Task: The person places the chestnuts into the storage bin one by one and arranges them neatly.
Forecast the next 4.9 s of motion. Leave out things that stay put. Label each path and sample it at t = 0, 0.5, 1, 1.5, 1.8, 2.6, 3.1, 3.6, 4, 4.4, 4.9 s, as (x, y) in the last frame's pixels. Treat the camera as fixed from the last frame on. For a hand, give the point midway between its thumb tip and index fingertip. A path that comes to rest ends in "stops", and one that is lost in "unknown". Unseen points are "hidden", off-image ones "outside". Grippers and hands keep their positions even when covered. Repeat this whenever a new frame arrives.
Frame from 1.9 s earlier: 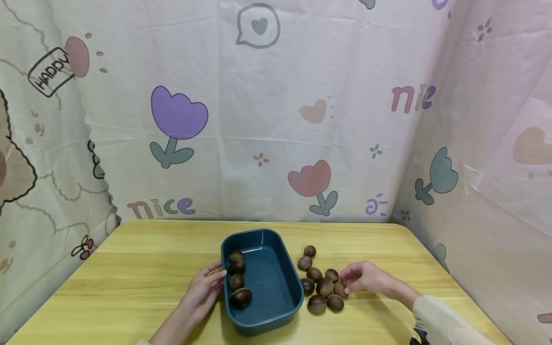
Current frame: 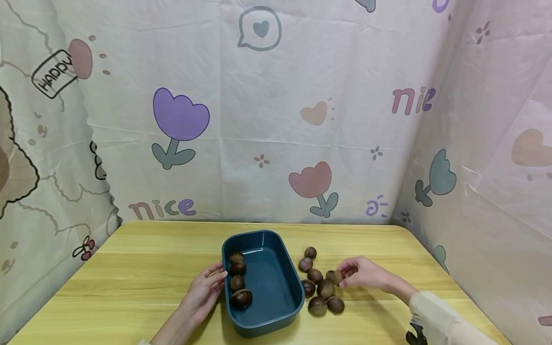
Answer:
brown chestnut: (338, 277) (320, 267) (294, 273) (267, 296) (255, 299) (241, 315) (243, 318) stops
right hand: (334, 282) (317, 272) (290, 279) (263, 300) (252, 304) (236, 320) (241, 318) (248, 296) (268, 277) (293, 260) (322, 272)

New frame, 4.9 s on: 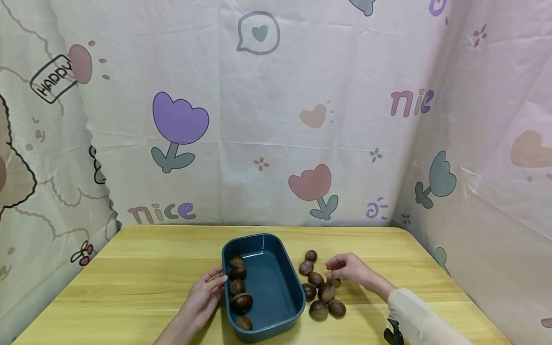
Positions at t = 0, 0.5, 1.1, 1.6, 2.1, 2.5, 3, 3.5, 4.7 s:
brown chestnut: (334, 281) (334, 281) (333, 277) (326, 262) (305, 247) (286, 238) (264, 232) (249, 240) (248, 256)
right hand: (323, 275) (331, 284) (329, 282) (319, 266) (299, 250) (280, 241) (258, 234) (241, 242) (241, 259)

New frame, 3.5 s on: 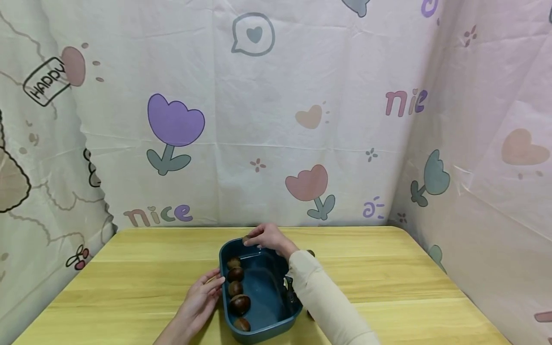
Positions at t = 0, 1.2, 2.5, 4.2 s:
brown chestnut: (247, 241) (245, 257) stops
right hand: (239, 243) (239, 260) (271, 230) (302, 260)

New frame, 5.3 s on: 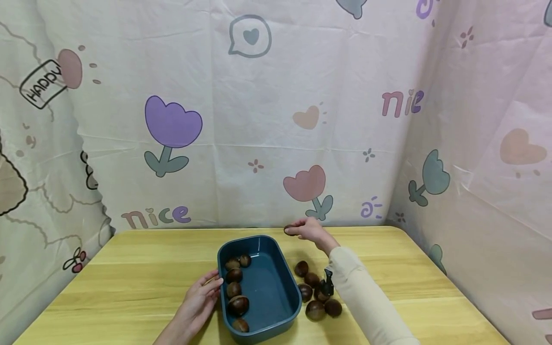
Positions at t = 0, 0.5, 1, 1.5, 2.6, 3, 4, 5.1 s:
brown chestnut: (289, 229) (264, 234) (246, 250) (246, 265) (247, 269) stops
right hand: (283, 233) (255, 240) (236, 255) (236, 265) (238, 265) (236, 243) (293, 259) (294, 270)

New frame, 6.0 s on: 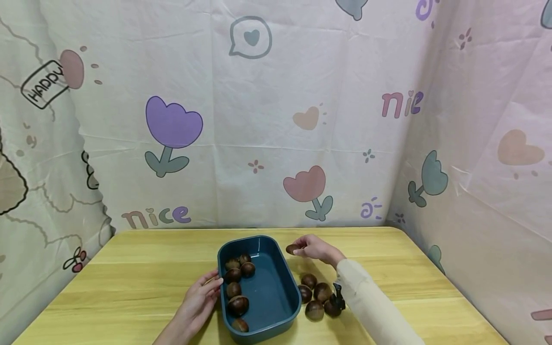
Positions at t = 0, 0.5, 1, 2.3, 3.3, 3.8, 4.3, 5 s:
brown chestnut: (292, 249) (283, 236) (260, 255) (246, 280) stops
right hand: (288, 254) (279, 244) (255, 260) (242, 285) (247, 254) (277, 252) (307, 279) (320, 294)

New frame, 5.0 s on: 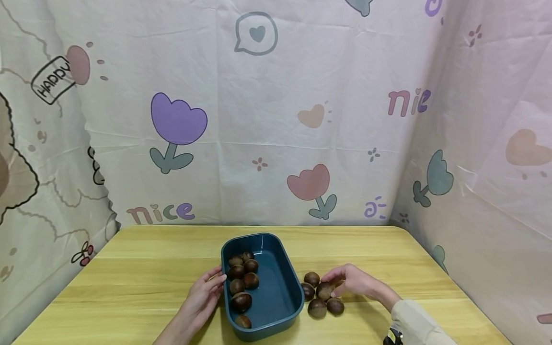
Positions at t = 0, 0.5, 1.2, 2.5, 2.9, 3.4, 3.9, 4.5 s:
brown chestnut: (324, 290) (324, 291) (324, 290) (319, 271) (307, 265) (284, 268) (258, 282) (253, 288)
right hand: (322, 292) (321, 292) (320, 289) (318, 272) (306, 266) (281, 269) (255, 284) (248, 290)

